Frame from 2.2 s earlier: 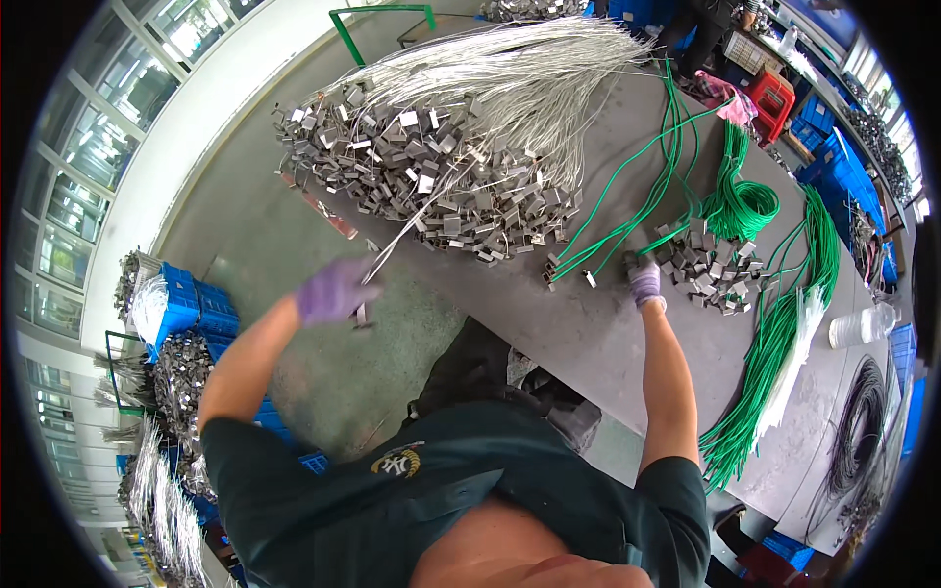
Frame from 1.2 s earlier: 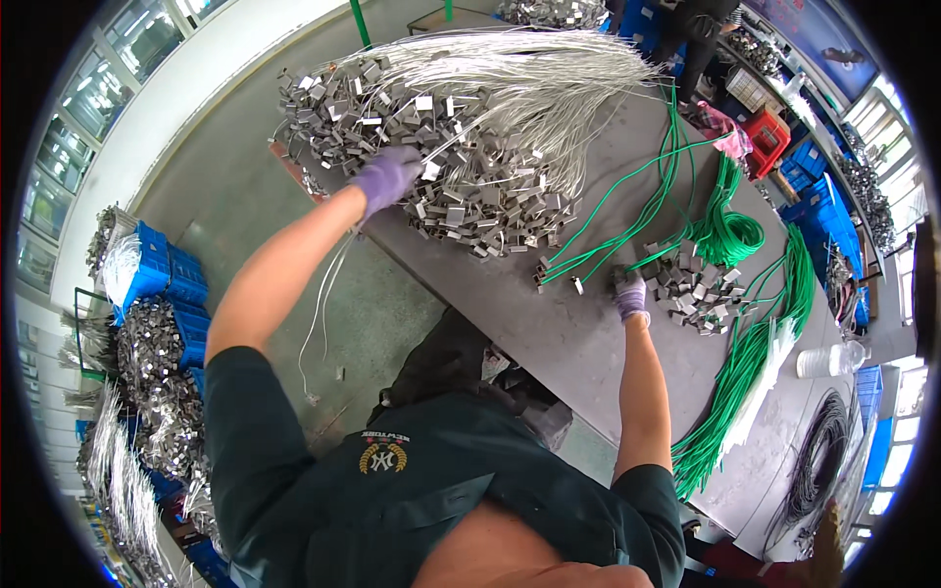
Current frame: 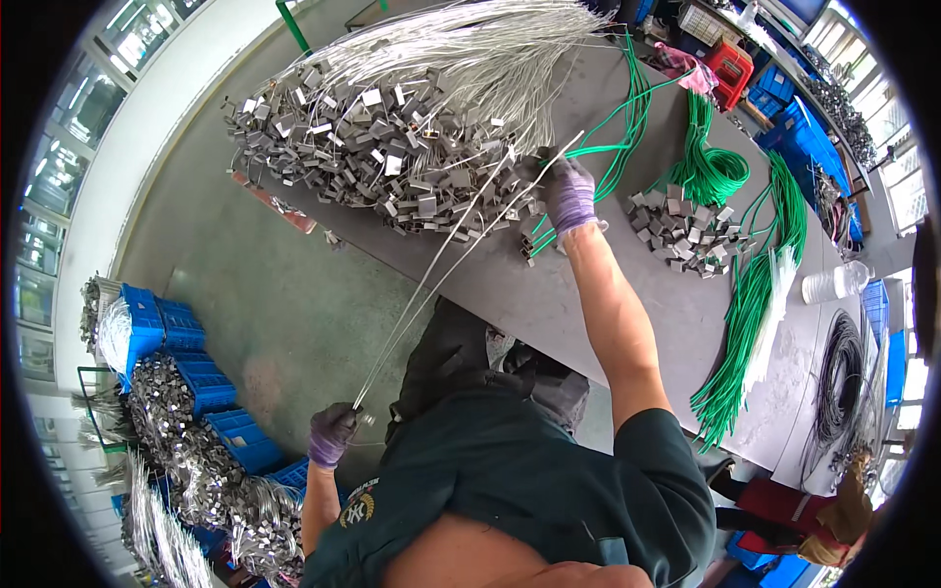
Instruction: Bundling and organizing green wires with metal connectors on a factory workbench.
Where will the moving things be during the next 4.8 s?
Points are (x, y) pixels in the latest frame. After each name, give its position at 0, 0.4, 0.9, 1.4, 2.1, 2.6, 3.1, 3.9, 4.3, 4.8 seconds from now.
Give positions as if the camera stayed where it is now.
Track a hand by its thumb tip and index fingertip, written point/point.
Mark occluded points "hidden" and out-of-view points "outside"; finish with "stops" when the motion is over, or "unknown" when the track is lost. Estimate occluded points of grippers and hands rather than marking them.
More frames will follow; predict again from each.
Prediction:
silver wires with metal connectors: (432, 279) (451, 280) (445, 274) (455, 271) (471, 266) (465, 265) (472, 268) (448, 302) (441, 275) (433, 270)
small bunch of green wire sleeves: (635, 125) (638, 141) (651, 141) (653, 136) (653, 131) (646, 129) (645, 112) (624, 150) (594, 105) (581, 96)
left hand: (356, 413)/(357, 411) (362, 410)/(365, 408) (357, 403)/(361, 405) (366, 401)/(369, 401) (372, 395)/(376, 396) (376, 385)/(381, 388) (405, 349)/(410, 349) (409, 340)/(413, 343) (413, 311)/(419, 314) (434, 274)/(435, 280)
right hand: (555, 152)/(543, 154) (590, 130)/(573, 131) (608, 124)/(592, 126) (608, 119)/(593, 125) (604, 124)/(586, 129) (569, 156)/(560, 161) (570, 165)/(568, 171) (545, 203)/(541, 209) (542, 150)/(540, 166) (513, 163)/(515, 170)

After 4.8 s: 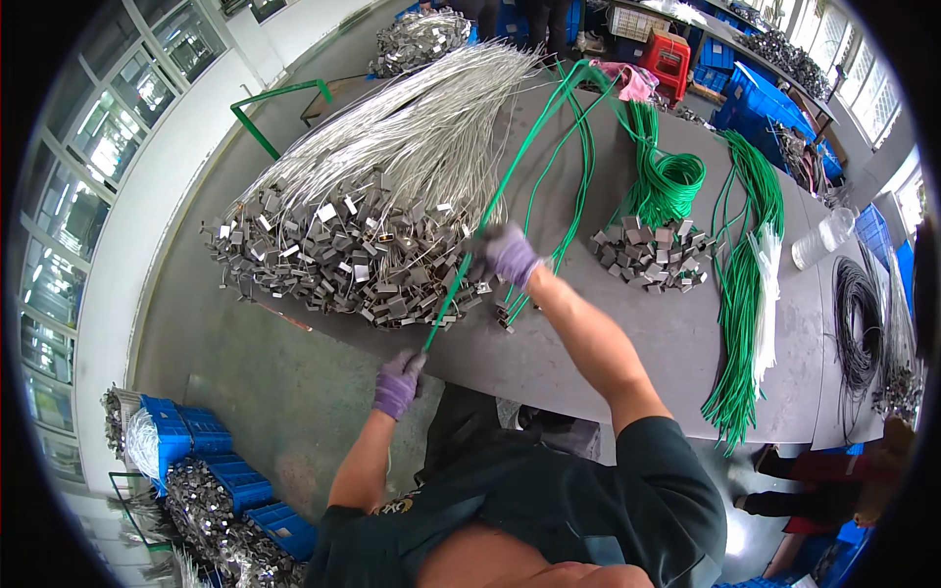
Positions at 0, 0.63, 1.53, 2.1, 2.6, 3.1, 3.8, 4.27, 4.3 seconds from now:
silver wires with metal connectors: (421, 357) (440, 318) (449, 288) (446, 353) hidden hidden hidden (424, 412) (426, 410)
small bunch of green wire sleeves: (518, 156) (505, 154) (534, 152) (521, 231) (543, 245) (474, 269) (464, 284) (457, 295) (462, 292)
left hand: (424, 359)/(426, 364) (434, 344)/(437, 345) (436, 328)/(441, 334) (448, 353)/(449, 360) (469, 362)/(466, 355) (438, 355)/(436, 348) (456, 358)/(457, 351) (425, 425)/(428, 421) (425, 422)/(429, 420)
right hand: (469, 242)/(474, 246) (495, 173)/(499, 184) (505, 170)/(505, 179) (497, 257)/(497, 261) (522, 266)/(513, 267) (432, 280)/(428, 284) (393, 307)/(391, 309) (456, 325)/(452, 328) (457, 324)/(453, 328)

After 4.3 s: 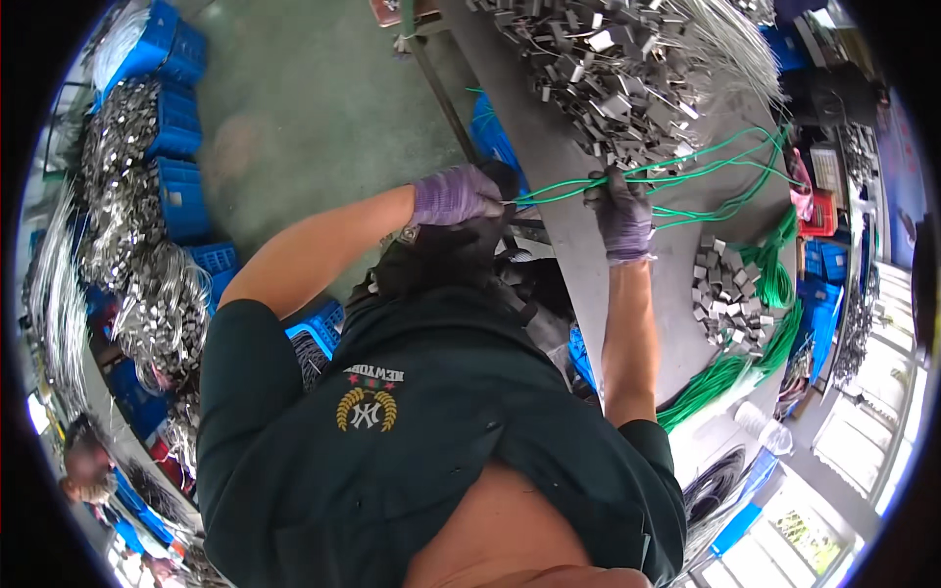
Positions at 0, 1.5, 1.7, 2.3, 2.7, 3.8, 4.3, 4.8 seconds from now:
silver wires with metal connectors: (506, 203) (447, 223) (442, 218) (453, 213) (461, 213) (470, 208) hidden hidden
small bunch of green wire sleeves: (669, 168) (615, 180) (613, 178) (602, 194) (597, 207) (601, 189) (610, 197) (656, 227)
left hand: (501, 215)/(501, 215) (442, 235)/(446, 239) (420, 198)/(433, 199) (419, 181)/(441, 185) (431, 170)/(449, 189) (462, 191)/(443, 177) (465, 193)/(452, 192) (418, 245)/(407, 236)
right hand: (618, 173)/(607, 170) (548, 188)/(543, 194) (555, 182)/(547, 188) (533, 190)/(525, 194) (516, 197)/(509, 202) (540, 196)/(523, 199) (544, 202)/(524, 198) (780, 230)/(765, 189)

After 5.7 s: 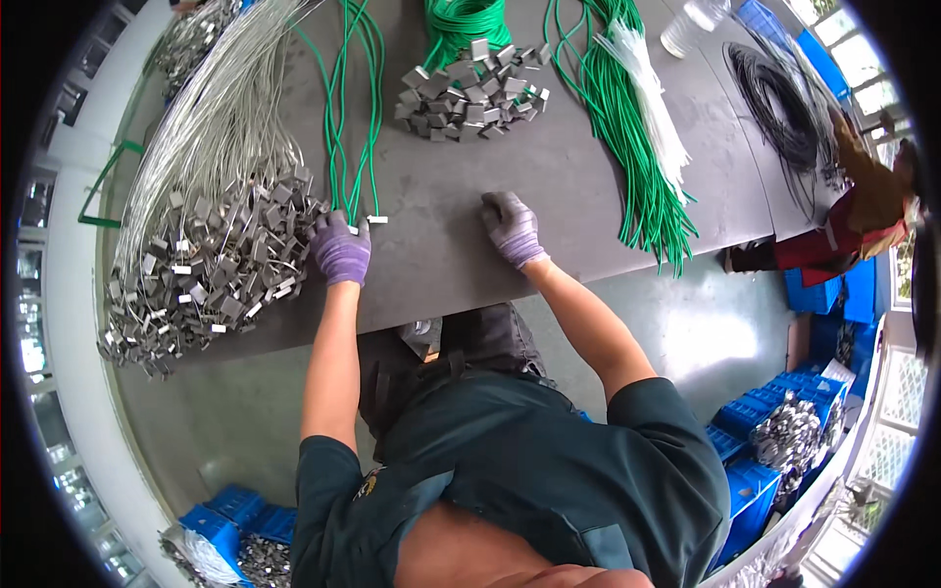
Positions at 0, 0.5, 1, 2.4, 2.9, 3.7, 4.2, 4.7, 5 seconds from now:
thick bundle of green wire sleeves: hidden hidden (615, 132) (614, 153) (599, 164) (593, 147) (576, 195) (586, 168) (560, 192)
left hand: (360, 221)/(339, 217) (412, 268)/(397, 243) (420, 273)/(411, 257) (536, 300)/(528, 295) (578, 270)/(574, 279) (546, 267)/(543, 271) (503, 328)/(486, 321) (456, 383)/(440, 373) (351, 502)/(332, 487)
right hand: (489, 208)/(489, 197) (539, 228)/(537, 218) (630, 231)/(649, 245) (596, 276)/(604, 283) (568, 299)/(573, 291) (557, 238)/(551, 237) (571, 167)/(568, 171) (588, 119)/(591, 128) (597, 101)/(600, 107)

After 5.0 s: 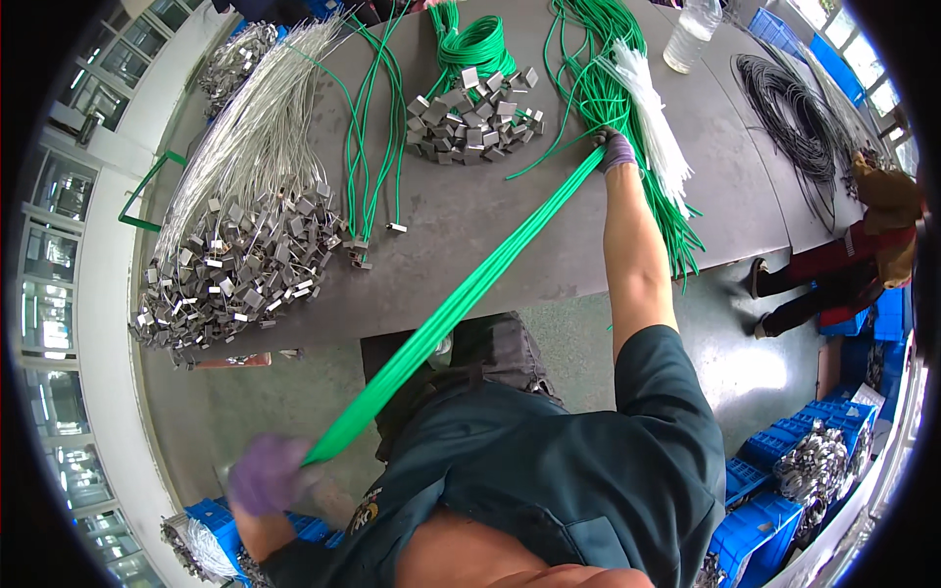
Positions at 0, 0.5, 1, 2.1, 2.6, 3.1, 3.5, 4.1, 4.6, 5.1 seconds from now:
thick bundle of green wire sleeves: (551, 206) (462, 213) (442, 222) (505, 102) (417, 69) (570, 74) (771, 265) outside (364, 50) (390, 58)
left hand: (325, 474)/(310, 456) (134, 475)/(142, 470) (115, 465)/(121, 460) (289, 258)/(294, 258) (356, 156)/(364, 160) (420, 255)/(416, 247) (558, 336)/(562, 323) (423, 84)/(433, 94) (393, 140)/(400, 144) (407, 180)/(382, 163)
right hand: (601, 123)/(603, 128) (600, 126)/(597, 132) (574, 130)/(568, 137) outside (415, 136)/(414, 142) outside (833, 106)/(824, 104) outside (395, 139)/(401, 135) (391, 166)/(390, 160)

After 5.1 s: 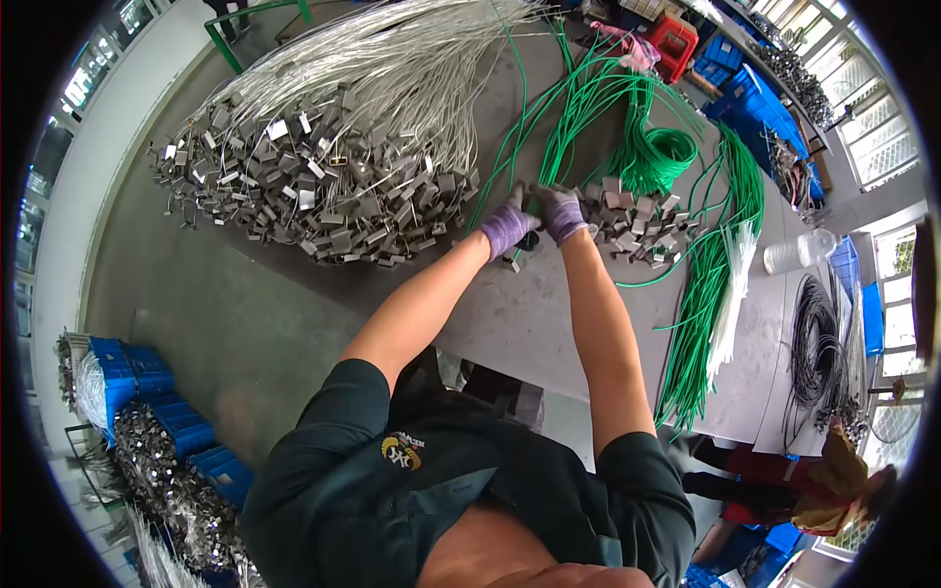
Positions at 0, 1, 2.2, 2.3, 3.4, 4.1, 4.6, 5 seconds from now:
thick bundle of green wire sleeves: (585, 97) (579, 105) (568, 96) (565, 95) (581, 86) (586, 81) (580, 90) (592, 88)
silver wires with metal connectors: hidden hidden (367, 81) (372, 78) (431, 290) (398, 290) (418, 296) (429, 301)
left hand: (534, 220)/(516, 184) (385, 341)/(381, 329) (320, 140)/(322, 134) (319, 138)/(323, 131) (373, 428)/(362, 422) (334, 426)/(335, 424) (367, 390)/(370, 387) (351, 423)/(353, 426)
right hand: (524, 194)/(524, 187) (542, 194)/(545, 191) (525, 222)/(526, 215) (526, 222)/(527, 214) (486, 133)/(478, 137) (505, 129)/(500, 134) (501, 155)/(496, 155) (536, 139)/(531, 143)

